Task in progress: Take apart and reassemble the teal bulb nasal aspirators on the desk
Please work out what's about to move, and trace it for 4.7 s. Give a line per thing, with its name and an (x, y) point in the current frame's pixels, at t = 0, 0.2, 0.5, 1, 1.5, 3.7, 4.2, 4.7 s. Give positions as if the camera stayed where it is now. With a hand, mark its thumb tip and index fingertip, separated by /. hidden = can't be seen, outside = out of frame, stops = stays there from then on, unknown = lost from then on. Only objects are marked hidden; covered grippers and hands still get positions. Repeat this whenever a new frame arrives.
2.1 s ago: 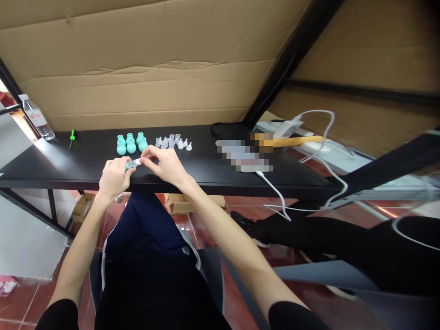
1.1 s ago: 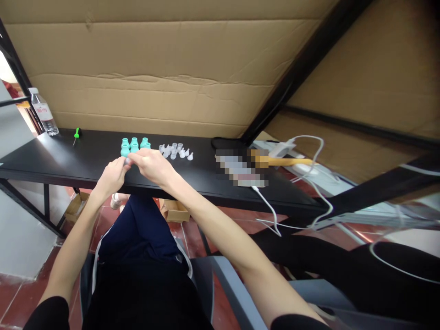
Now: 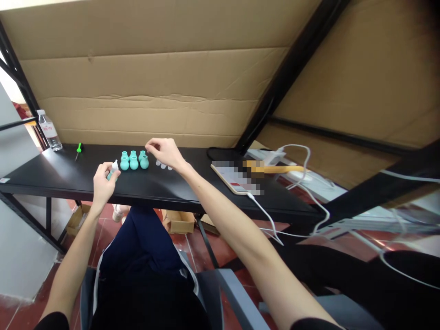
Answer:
teal aspirator bulb: (144, 163) (144, 163) (144, 163) (145, 162) (139, 170) (135, 179) (133, 181) (137, 185)
clear plastic collar: hidden hidden hidden hidden hidden hidden (171, 162) (144, 183)
left hand: (117, 171)/(115, 169) (112, 169)/(109, 166) (112, 174)/(110, 164) (115, 168)/(99, 156) (137, 177)/(135, 168) (134, 186)/(135, 175) (129, 189)/(138, 182) (140, 188)/(140, 187)
right hand: (145, 149)/(144, 153) (148, 152)/(146, 155) (145, 161)/(142, 159) (143, 158)/(147, 158) (144, 169)/(142, 166) unknown

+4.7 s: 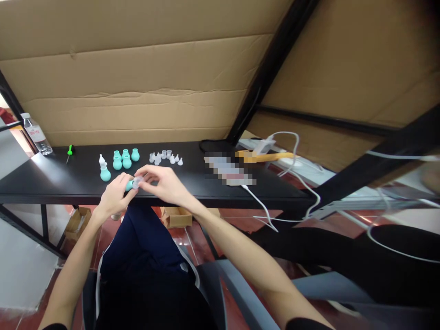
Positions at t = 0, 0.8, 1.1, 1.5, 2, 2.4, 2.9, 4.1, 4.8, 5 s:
teal aspirator bulb: (129, 185) (127, 182) (127, 183) (131, 184) (131, 185) (133, 185) (132, 183) (132, 183) (119, 182) (101, 177)
clear plastic collar: (137, 182) (132, 180) (134, 180) (137, 180) (138, 182) (140, 181) (137, 180) (136, 181) (122, 177) (102, 170)
white nozzle tip: hidden hidden hidden hidden (180, 158) (164, 165) (141, 178) (138, 179) (125, 172) (101, 161)
left hand: (134, 188)/(134, 186) (131, 183)/(129, 189) (130, 184)/(129, 190) (134, 185)/(134, 184) (137, 185)/(135, 183) (138, 184)/(136, 182) (136, 184)/(133, 183) (134, 185)/(132, 185) (125, 180)/(125, 176) (106, 176)/(108, 173)
right hand: (142, 182)/(138, 177) (129, 182)/(140, 181) (128, 182)/(139, 182) (142, 164)/(150, 170) (178, 153)/(182, 158) (161, 166)/(164, 168) (139, 181)/(148, 182) (135, 181)/(145, 180) (125, 180)/(130, 178) (146, 149)/(149, 152)

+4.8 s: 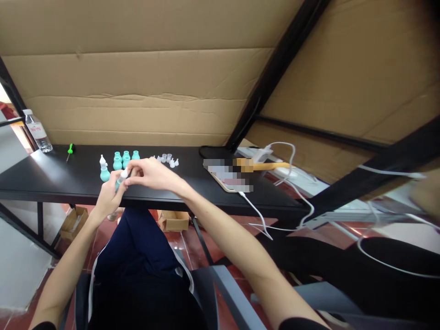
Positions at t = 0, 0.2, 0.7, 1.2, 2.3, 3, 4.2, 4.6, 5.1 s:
teal aspirator bulb: (118, 182) (100, 176) (88, 173) (86, 173) (83, 177) stops
clear plastic collar: (122, 177) (102, 169) (89, 168) (84, 166) stops
white nozzle tip: (125, 172) (102, 161) (89, 163) (81, 159) (78, 162) stops
clear plastic collar: hidden hidden hidden hidden hidden (154, 162) (149, 161) (135, 178) (133, 183)
white nozzle tip: hidden hidden (172, 157) (172, 163) (158, 154) (155, 157) (154, 157) (142, 172) (139, 180)
left hand: (125, 180)/(125, 176) (107, 175)/(108, 172) (92, 171)/(89, 165) (89, 171)/(82, 164) (125, 185)/(129, 178) (126, 186)/(132, 179) (127, 185)/(132, 179) (133, 184)/(133, 177) (125, 185)/(131, 187)
right hand: (125, 181)/(130, 179) (147, 150)/(150, 154) (170, 152)/(174, 155) (170, 163)/(172, 161) (159, 153)/(153, 157) (155, 161)/(150, 160) (151, 160)/(150, 159) (139, 178)/(138, 173) (138, 187)/(140, 181)

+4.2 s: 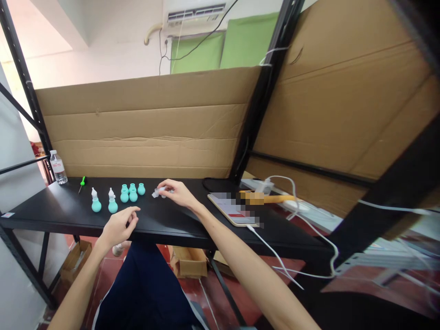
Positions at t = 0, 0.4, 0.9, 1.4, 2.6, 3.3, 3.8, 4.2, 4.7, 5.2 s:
teal aspirator bulb: (133, 196) (133, 196) (133, 196) (133, 196) (133, 196) (133, 196) (133, 196) (133, 198) (143, 221) (151, 234)
clear plastic collar: (156, 193) (143, 209) (142, 215) (140, 215) (139, 211) (134, 188) (133, 188) (134, 188) (154, 216) (160, 233)
white nozzle tip: (161, 190) (149, 205) (147, 213) (145, 214) (141, 205) (135, 184) (135, 184) (137, 185) (163, 213) (170, 231)
left hand: (135, 217)/(140, 211) (141, 216)/(141, 209) (133, 217)/(139, 219) (131, 218)/(137, 222) (136, 215)/(139, 213) (136, 215)/(138, 219) (137, 215)/(138, 220) (136, 214)/(139, 216) (143, 224)/(146, 216) (151, 232)/(151, 235)
right hand: (158, 192)/(157, 191) (147, 210)/(146, 205) (146, 219)/(147, 213) (143, 217)/(146, 213) (138, 207)/(137, 200) (134, 190)/(128, 186) (132, 191)/(129, 186) (134, 191)/(132, 187) (151, 219)/(154, 214) (156, 238)/(157, 230)

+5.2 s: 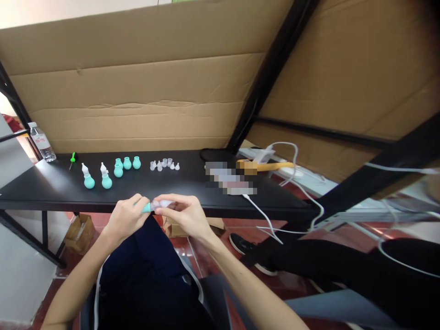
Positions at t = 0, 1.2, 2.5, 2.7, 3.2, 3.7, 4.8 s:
teal aspirator bulb: (146, 208) (147, 216) (140, 217) (142, 216) (134, 210) (115, 202) (77, 182)
clear plastic collar: (155, 206) (154, 216) (148, 216) (151, 215) (145, 210) (128, 207) (73, 174)
white nozzle tip: (165, 204) (165, 217) (157, 219) (161, 218) (154, 209) (140, 209) (71, 168)
left hand: (146, 205)/(146, 208) (137, 208)/(141, 213) (133, 211)/(134, 218) (134, 213)/(136, 220) (140, 209)/(134, 212) (128, 208)/(133, 205) (80, 184)/(74, 179)
right hand: (151, 212)/(152, 204) (145, 224)/(156, 230) (141, 220)/(156, 230) (142, 220)/(155, 232) (155, 209)/(155, 220) (150, 218)/(145, 213) (163, 190)/(162, 195)

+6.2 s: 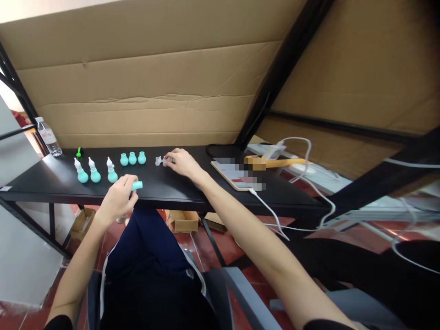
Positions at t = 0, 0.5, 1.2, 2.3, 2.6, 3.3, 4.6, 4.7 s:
teal aspirator bulb: (135, 185) (147, 192) (146, 195) (151, 199) (146, 199) (139, 195) (144, 204) (144, 206)
clear plastic collar: (166, 161) (157, 192) (159, 193) (160, 199) (157, 198) (149, 194) (155, 204) (155, 206)
white nozzle tip: (185, 161) (185, 161) (185, 161) (185, 161) (185, 161) (184, 162) (163, 205) (163, 208)
left hand: (131, 190)/(138, 182) (151, 197)/(154, 191) (158, 198)/(154, 194) (162, 203)/(156, 202) (159, 206)/(151, 198) (151, 198)/(142, 192) (161, 210)/(149, 203) (162, 212)/(149, 205)
right hand: (166, 162)/(164, 160) (159, 191)/(160, 190) (161, 197)/(160, 198) (161, 205)/(157, 207) (158, 204)/(157, 206) (185, 164)/(183, 165) (162, 208)/(162, 211) (163, 210)/(162, 213)

